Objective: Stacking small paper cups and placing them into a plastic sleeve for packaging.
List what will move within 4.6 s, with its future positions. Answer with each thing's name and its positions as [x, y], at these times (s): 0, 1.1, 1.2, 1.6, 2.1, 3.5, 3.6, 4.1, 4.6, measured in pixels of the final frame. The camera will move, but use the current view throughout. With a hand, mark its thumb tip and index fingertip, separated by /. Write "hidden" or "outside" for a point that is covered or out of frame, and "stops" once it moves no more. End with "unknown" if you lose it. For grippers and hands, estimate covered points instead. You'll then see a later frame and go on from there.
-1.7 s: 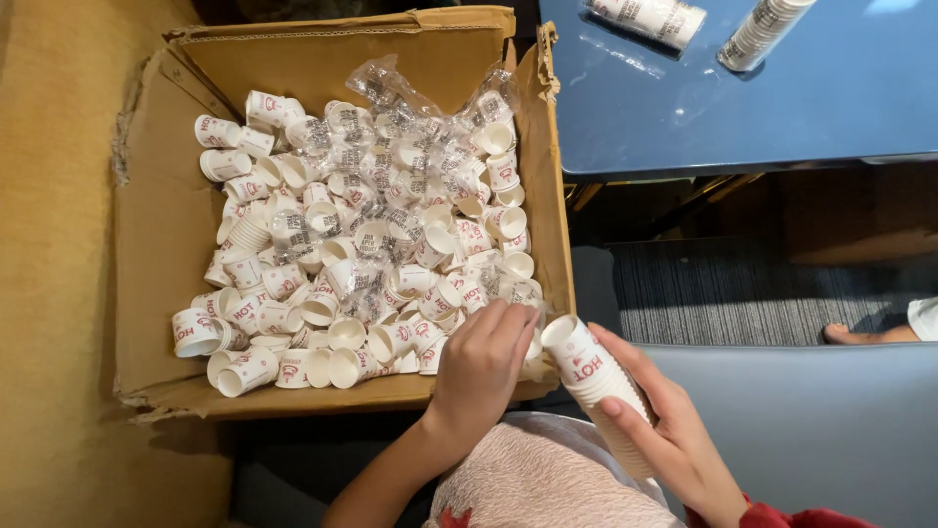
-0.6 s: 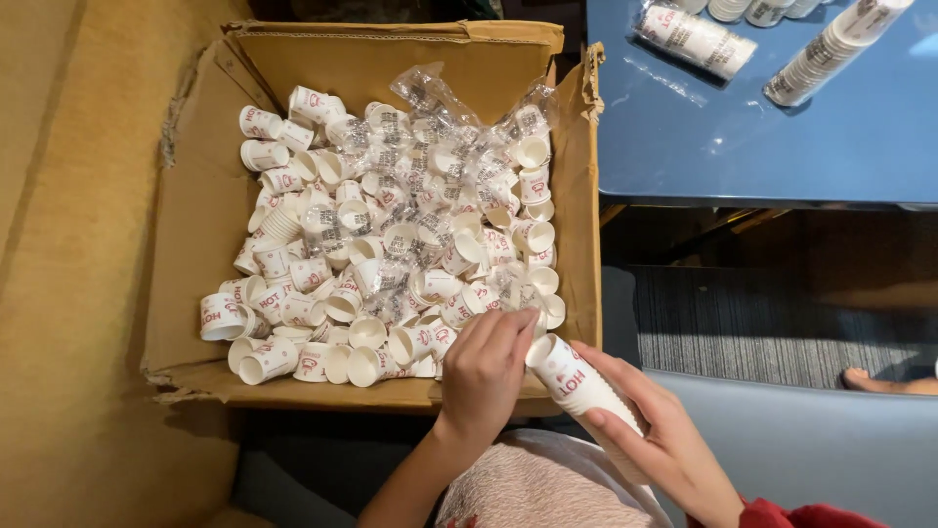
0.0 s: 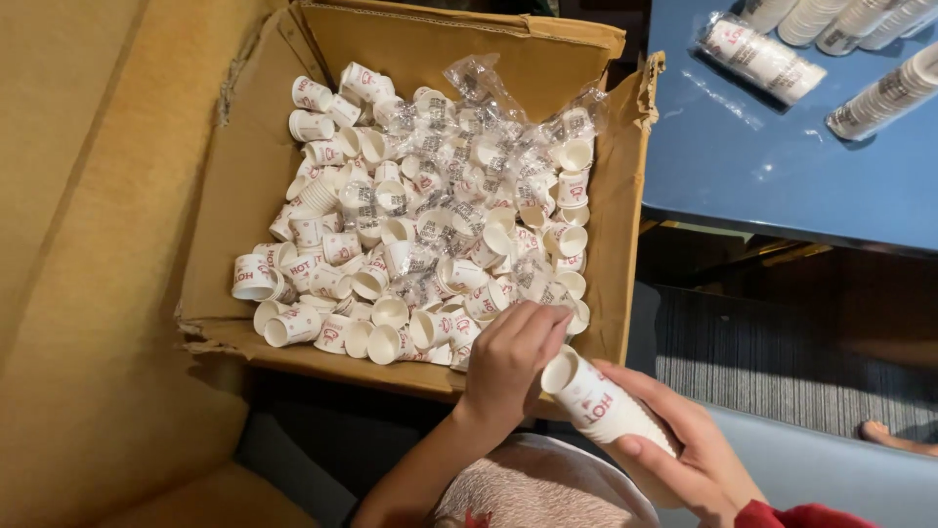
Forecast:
stack of white paper cups: [607, 411] [650, 451] [649, 440] [635, 456] [641, 403] [569, 366] [568, 369] [537, 348] [541, 297]
clear printed plastic sleeve: [539, 285] [576, 300] [586, 304] [586, 306] [572, 299] [511, 277] [505, 276] [509, 300] [540, 294]
left hand: [561, 323]/[560, 312] [609, 335]/[602, 332] [615, 341]/[608, 333] [609, 343]/[610, 332] [599, 345]/[596, 337] [540, 332]/[537, 326] [541, 339]/[537, 331] [539, 365]/[541, 358] [588, 408]/[583, 399]
right hand: [623, 428]/[611, 360] [683, 449]/[621, 392] [678, 436]/[627, 379] [658, 473]/[615, 410] [641, 424]/[643, 366] [586, 451]/[580, 346] [586, 428]/[577, 347] [554, 387]/[571, 300] [538, 341]/[608, 256]

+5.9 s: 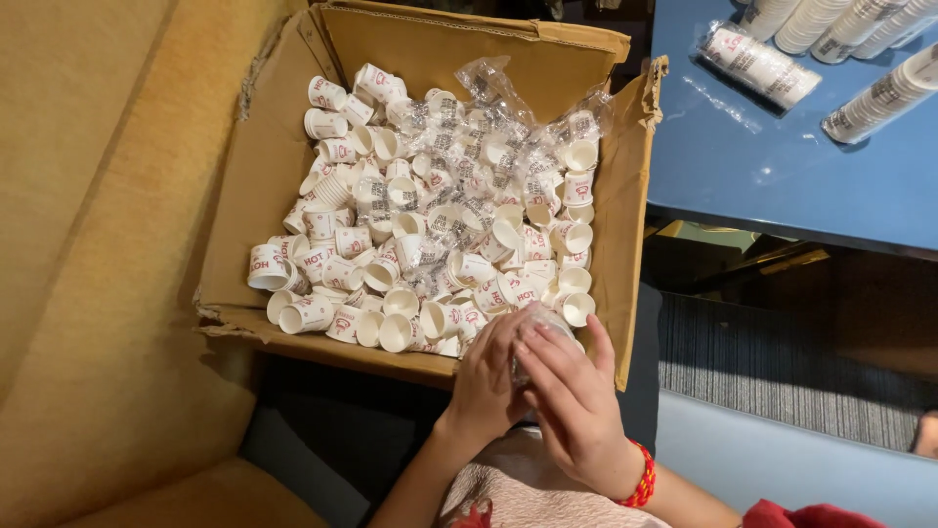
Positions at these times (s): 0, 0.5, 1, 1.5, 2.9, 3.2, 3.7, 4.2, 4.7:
stack of white paper cups: [536, 345] [525, 353] [472, 379] [538, 365] outside outside [862, 157] stops
clear printed plastic sleeve: [536, 345] [525, 353] [472, 379] [538, 365] outside outside [862, 157] stops
left hand: [554, 391]/[519, 312] [548, 367]/[536, 332] [404, 381]/[418, 368] [447, 386]/[452, 368] [474, 300]/[462, 274] [470, 308]/[457, 287] [465, 312]/[449, 289] [387, 283]/[375, 270] [361, 292]/[362, 266]
right hand: [533, 386]/[525, 344] [523, 385]/[533, 366] [511, 420]/[508, 364] [581, 378]/[606, 334] outside [879, 142]/outside [822, 229]/[913, 225] [714, 244]/[741, 233] [423, 241]/[405, 236]

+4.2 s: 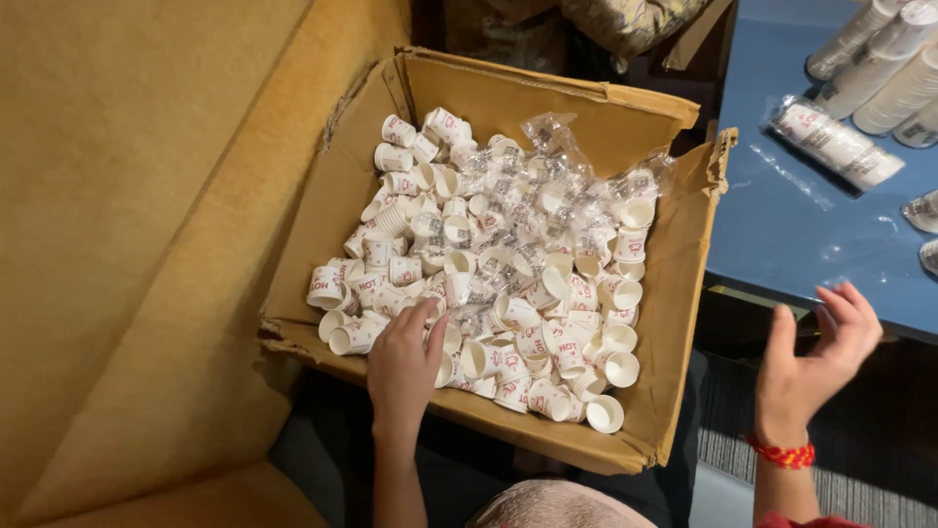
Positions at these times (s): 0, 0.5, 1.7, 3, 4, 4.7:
stack of white paper cups: [390, 221] [390, 221] [418, 200] [463, 323] [400, 321] [467, 318]
left hand: [442, 316]/[431, 302] [415, 322]/[419, 296] [414, 321]/[418, 299] [483, 323]/[452, 272] [413, 313]/[376, 293] [486, 335]/[440, 267]
right hand: [779, 313]/[811, 305] [477, 278]/[461, 272] [412, 198]/[411, 189] [463, 314]/[460, 286] [450, 344]/[423, 309] [474, 305]/[460, 260]

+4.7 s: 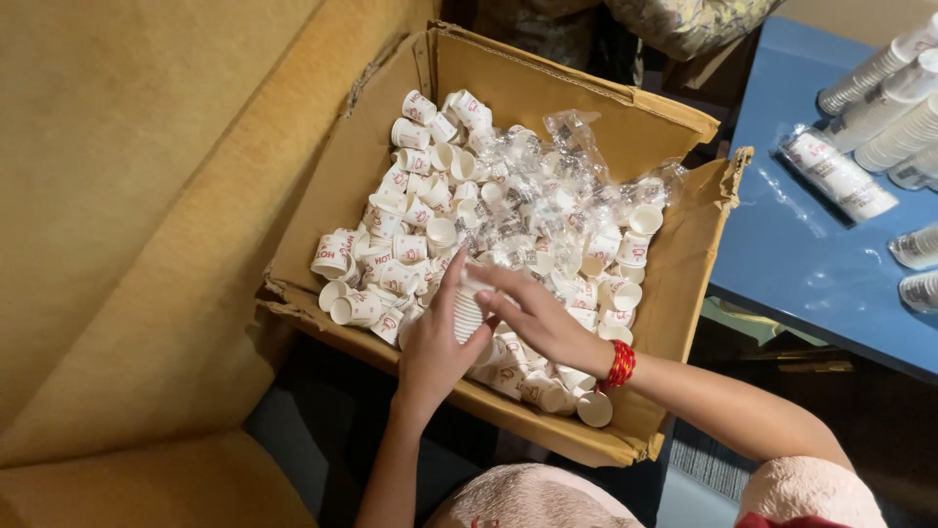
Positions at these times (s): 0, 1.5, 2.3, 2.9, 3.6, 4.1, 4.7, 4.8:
stack of white paper cups: [467, 308] [470, 324] [473, 309] [486, 315] [500, 316] [556, 335] [560, 354] [557, 356]
left hand: [492, 322]/[456, 249] [493, 341]/[473, 265] [496, 326]/[456, 254] [503, 330]/[493, 271] [516, 336]/[505, 268] [564, 374]/[542, 286] [568, 346]/[569, 296] [562, 341]/[565, 295]
right hand: [487, 290]/[476, 245] [521, 314]/[475, 278] [507, 273]/[499, 262] [523, 294]/[512, 270] [550, 306]/[542, 255] [606, 332]/[608, 288] [607, 331]/[591, 313] [604, 329]/[597, 313]

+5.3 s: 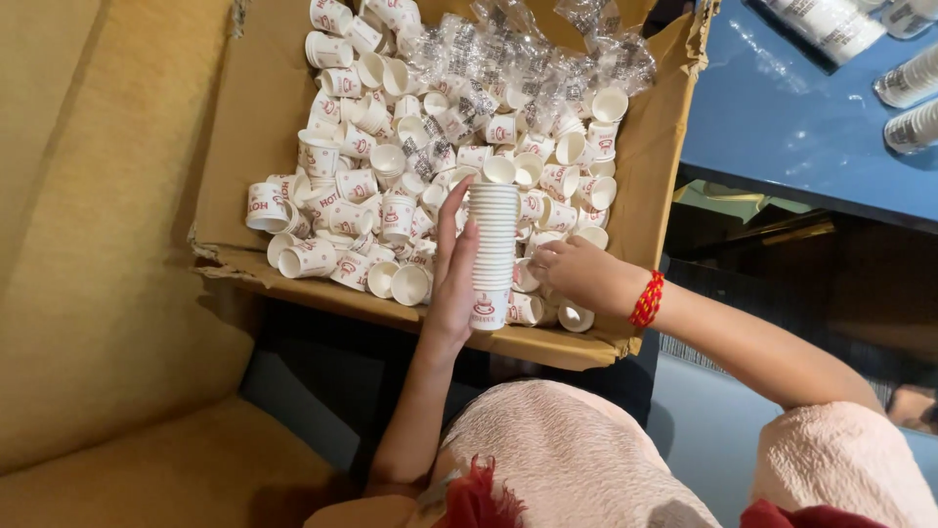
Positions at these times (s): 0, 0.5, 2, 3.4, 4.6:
stack of white paper cups: [491, 257] [493, 257] [534, 266] stops
left hand: [470, 222]/[467, 180] [473, 224]/[470, 180] [538, 275]/[527, 205] [540, 275]/[531, 204] [538, 273]/[521, 211]
right hand: [557, 289]/[531, 270] [532, 252]/[524, 238] [599, 218]/[590, 200] [578, 223]/[572, 209] [580, 236]/[560, 190]

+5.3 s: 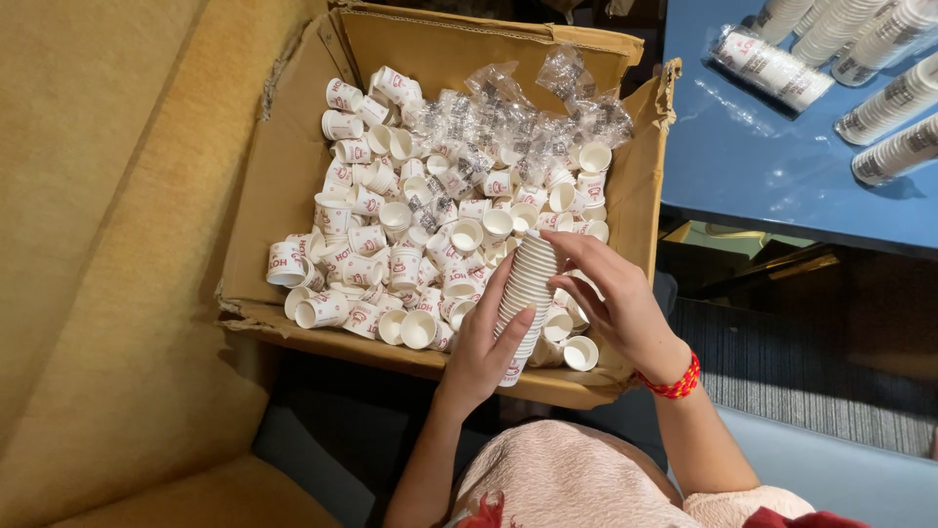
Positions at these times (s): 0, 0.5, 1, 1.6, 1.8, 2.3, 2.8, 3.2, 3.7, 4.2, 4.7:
left hand: [530, 309]/[512, 255] [512, 302]/[510, 255] [518, 305]/[512, 256] [530, 313]/[515, 256] [528, 312]/[515, 254] [524, 315]/[515, 255] [513, 307]/[514, 254] [510, 305]/[514, 256] [515, 312]/[504, 246] stops
right hand: [550, 284]/[544, 233] [547, 290]/[544, 232] [549, 299]/[547, 236] [550, 304]/[553, 238] [548, 307]/[551, 240] [547, 311]/[553, 241] [544, 314]/[552, 240] [543, 320]/[551, 236] [538, 308]/[547, 232] stops

